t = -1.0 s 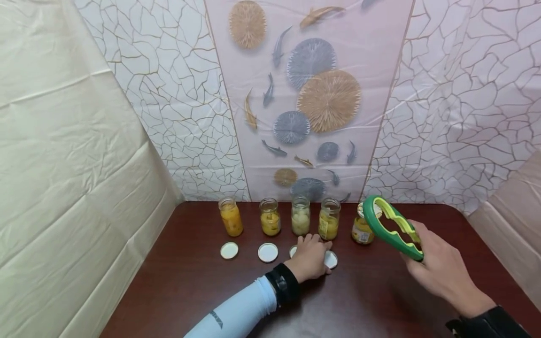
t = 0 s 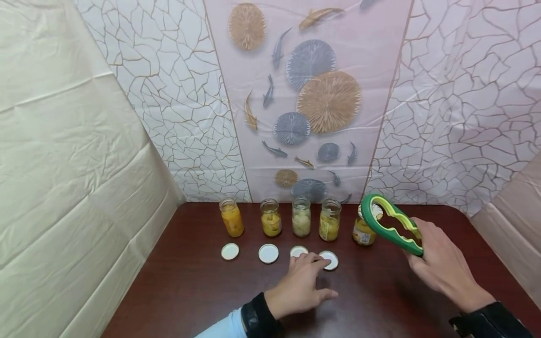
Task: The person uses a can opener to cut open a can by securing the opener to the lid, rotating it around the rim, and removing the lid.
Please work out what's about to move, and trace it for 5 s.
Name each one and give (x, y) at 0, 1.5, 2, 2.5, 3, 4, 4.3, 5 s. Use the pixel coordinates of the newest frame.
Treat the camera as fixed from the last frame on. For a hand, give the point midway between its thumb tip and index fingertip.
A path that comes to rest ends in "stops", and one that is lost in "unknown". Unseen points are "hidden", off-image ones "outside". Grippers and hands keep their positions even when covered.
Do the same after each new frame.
green and yellow jar opener: (392, 225) (397, 223) (386, 217) (369, 229) (346, 239) (343, 238) (342, 240) (346, 254)
short wide glass jar of yellow fruit: (364, 231) (368, 228) (351, 248) (332, 254) (344, 257) (340, 257) (338, 259) (344, 273)
wide jar lid with printed top and white underside: (371, 211) (369, 215) (352, 233) (334, 240) (350, 242) (348, 241) (346, 243) (352, 254)
left hand: (341, 275) (376, 226) (361, 243) (342, 249) (354, 251) (350, 252) (350, 255) (355, 271)
right hand: (412, 234) (410, 246) (410, 235) (395, 244) (377, 251) (371, 253) (363, 258) (371, 258)

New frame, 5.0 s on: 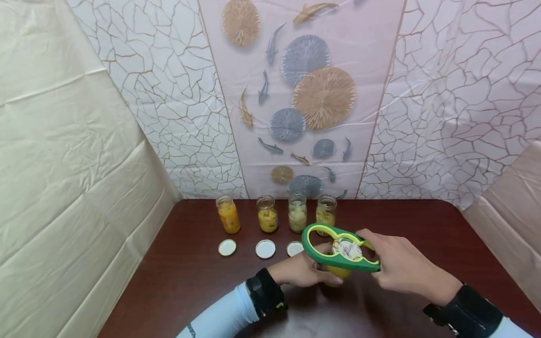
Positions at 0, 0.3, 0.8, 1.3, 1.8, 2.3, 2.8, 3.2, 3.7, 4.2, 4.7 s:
green and yellow jar opener: (341, 249) (341, 253) (348, 246) (379, 230) (384, 229) (393, 228) (398, 230) (394, 233) (386, 236) (387, 236) (381, 239)
short wide glass jar of yellow fruit: (340, 268) (338, 275) (339, 273) (329, 272) (339, 262) (360, 244) (368, 230) (369, 223) stops
wide jar lid with printed top and white underside: (347, 249) (346, 253) (353, 246) (382, 231) (387, 231) (396, 231) (401, 233) (396, 235) (389, 238) (390, 238) (383, 240)
left hand: (350, 265) (350, 270) (347, 272) (338, 267) (349, 258) (369, 242) (374, 227) (372, 220) (374, 219) (356, 238) (325, 256)
right hand: (365, 252) (363, 256) (370, 249) (396, 239) (400, 238) (410, 237) (413, 238) (408, 241) (402, 243) (404, 242) (396, 245)

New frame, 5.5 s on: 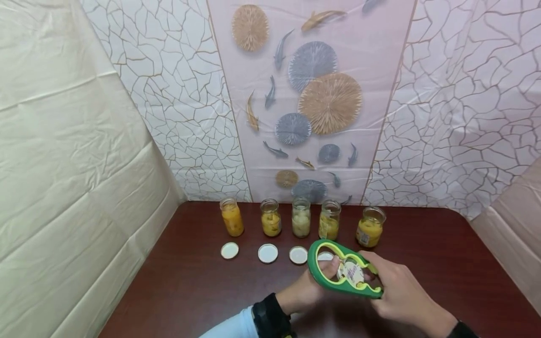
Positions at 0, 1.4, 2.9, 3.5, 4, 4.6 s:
green and yellow jar opener: (345, 269) (366, 246) (405, 231) (410, 232) stops
wide jar lid with printed top and white underside: (351, 273) (349, 271) (378, 293) (374, 271) (373, 268) (368, 267)
left hand: (352, 263) (355, 256) (385, 295) (385, 271) (385, 264) (352, 273)
right hand: (364, 270) (382, 248) (412, 239) (416, 239) (412, 240) (418, 241)

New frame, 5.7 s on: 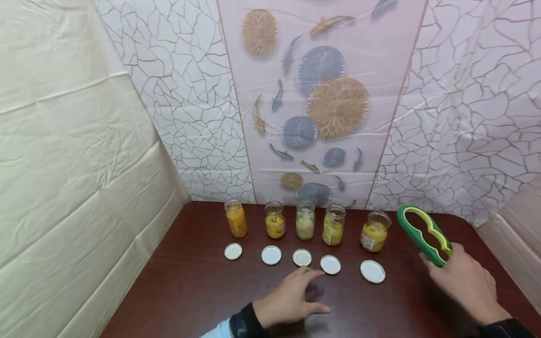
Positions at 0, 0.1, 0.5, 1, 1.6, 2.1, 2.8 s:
left hand: (332, 289) (332, 288) (332, 283) (328, 280) (326, 278) (326, 275) (314, 274)
right hand: (438, 254) (437, 256) (434, 258) (431, 253) (426, 248) (427, 248) (440, 245)

